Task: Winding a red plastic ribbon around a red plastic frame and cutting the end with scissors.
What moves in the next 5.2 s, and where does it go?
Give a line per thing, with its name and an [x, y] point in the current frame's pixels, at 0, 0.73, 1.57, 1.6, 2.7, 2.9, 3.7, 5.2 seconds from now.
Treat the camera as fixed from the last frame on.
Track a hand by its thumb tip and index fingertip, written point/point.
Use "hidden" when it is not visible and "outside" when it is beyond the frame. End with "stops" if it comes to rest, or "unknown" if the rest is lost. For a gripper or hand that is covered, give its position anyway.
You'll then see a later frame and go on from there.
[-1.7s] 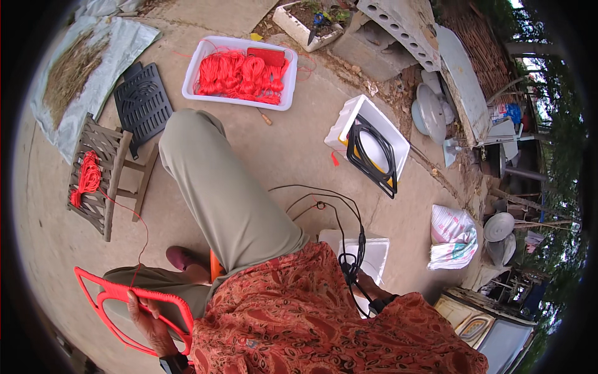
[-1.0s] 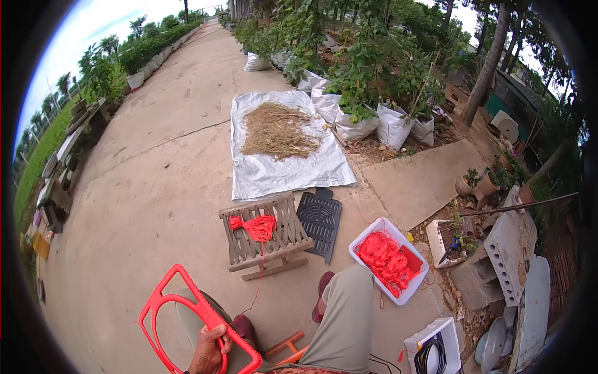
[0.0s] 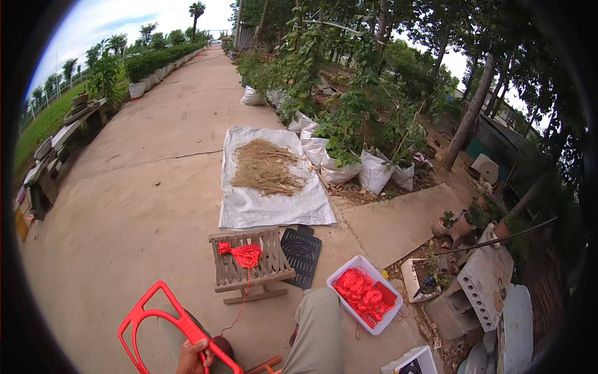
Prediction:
red plastic frame: [170, 337] [175, 335] [181, 344] [180, 343] [159, 308] [154, 300] hidden [152, 275]
scissors with blue and black handles: [426, 283] [426, 283] [426, 283] [426, 283] [426, 283] [426, 283] [426, 283] [407, 281]
left hand: [205, 341]/[204, 345] [206, 342]/[202, 344] [189, 337]/[192, 343] [189, 338]/[191, 343] [176, 314]/[182, 324] [175, 311]/[181, 321] [170, 285]/[174, 298] [157, 293]/[165, 305]
right hand: [361, 361]/[365, 360] outside [394, 342]/[390, 343] [391, 336]/[387, 336] [395, 333]/[392, 334] [408, 321]/[405, 321] [412, 304]/[408, 305] [400, 304]/[398, 302]

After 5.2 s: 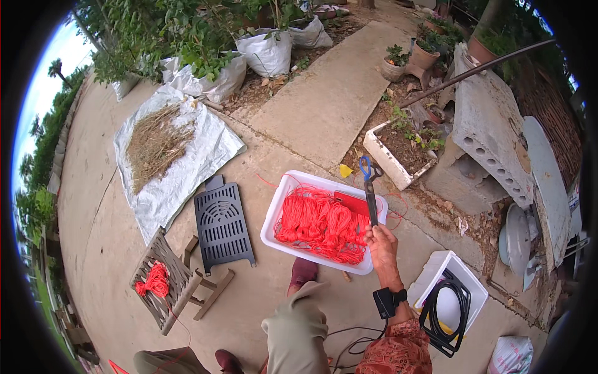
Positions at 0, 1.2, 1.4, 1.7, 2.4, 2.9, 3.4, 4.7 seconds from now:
red plastic frame: [118, 367] outside outside outside outside outside outside outside
scissors with blue and black handles: [369, 187] [125, 365] outside outside outside outside outside outside
right hand: [376, 227]/[372, 224] outside outside outside outside [191, 352]/[198, 351] [180, 349]/[174, 336] [158, 361]/[165, 356]

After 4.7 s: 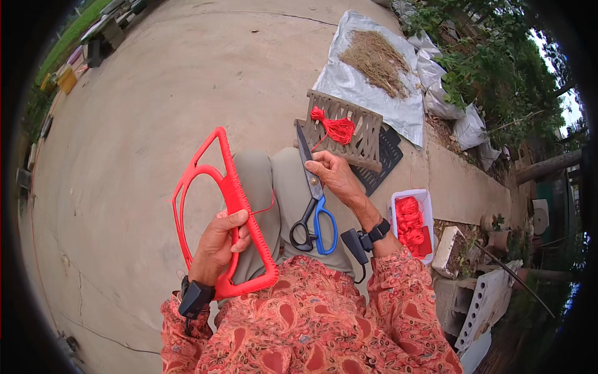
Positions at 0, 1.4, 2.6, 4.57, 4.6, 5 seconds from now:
red plastic frame: [221, 220] [202, 218] [194, 214] [196, 217] stops
scissors with blue and black handles: [315, 192] [305, 194] [320, 191] [297, 239] stops
left hand: [244, 213]/[244, 219] [195, 201]/[202, 214] [239, 207]/[237, 213] [235, 216]/[246, 207] stops
right hand: [308, 163]/[310, 168] [312, 205]/[302, 181] [327, 237]/[339, 217] [337, 277]/[323, 274] stops

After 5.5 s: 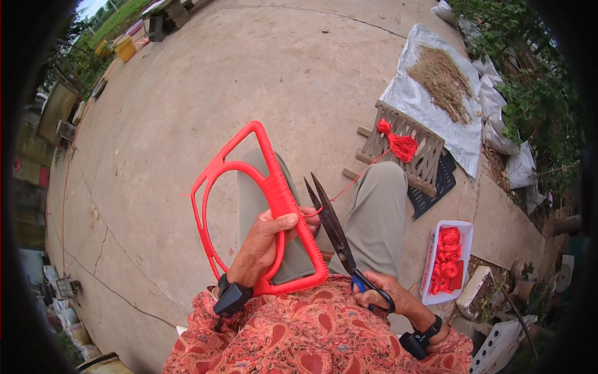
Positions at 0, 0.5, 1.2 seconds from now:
scissors with blue and black handles: [346, 254] [345, 255] [436, 173]
left hand: [297, 216]/[307, 208] [298, 216]/[310, 210] [319, 234]/[315, 232]
right hand: [360, 295]/[356, 291] [352, 294]/[355, 290] [427, 182]/[433, 192]

